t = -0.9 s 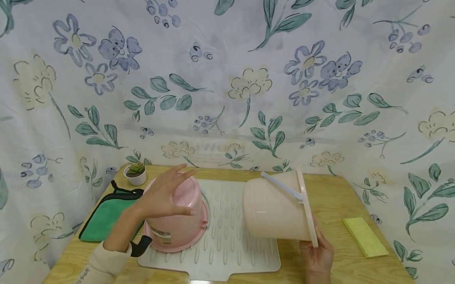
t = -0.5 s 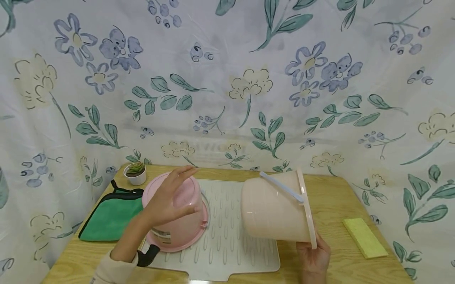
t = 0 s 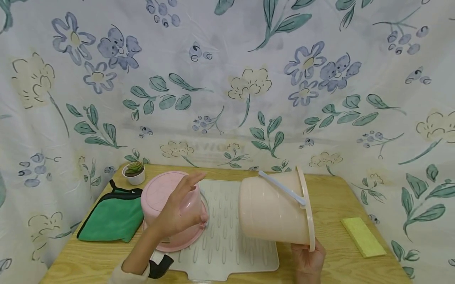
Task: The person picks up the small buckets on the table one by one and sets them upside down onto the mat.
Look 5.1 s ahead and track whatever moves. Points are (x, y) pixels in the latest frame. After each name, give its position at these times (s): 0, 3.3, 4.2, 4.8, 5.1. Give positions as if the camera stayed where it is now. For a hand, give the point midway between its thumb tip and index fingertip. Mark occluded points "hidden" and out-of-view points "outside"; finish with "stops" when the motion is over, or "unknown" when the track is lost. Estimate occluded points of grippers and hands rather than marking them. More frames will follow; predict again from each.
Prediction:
cream bucket with blue handle: (275, 210) (249, 215) (240, 210) (238, 212) (240, 214)
left hand: (202, 195) (210, 215) (220, 219) (225, 219) (229, 220)
right hand: (304, 231) (277, 227) (283, 224) stops

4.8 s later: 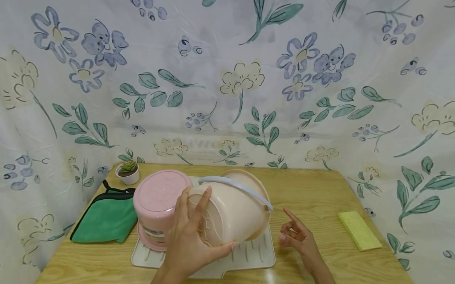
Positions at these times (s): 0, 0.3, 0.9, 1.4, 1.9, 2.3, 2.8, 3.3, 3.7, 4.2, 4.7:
left hand: (217, 218) (221, 219) (230, 218) (234, 211) (237, 204) unknown
right hand: (279, 222) (280, 222) (277, 229) (270, 237) (266, 243) stops

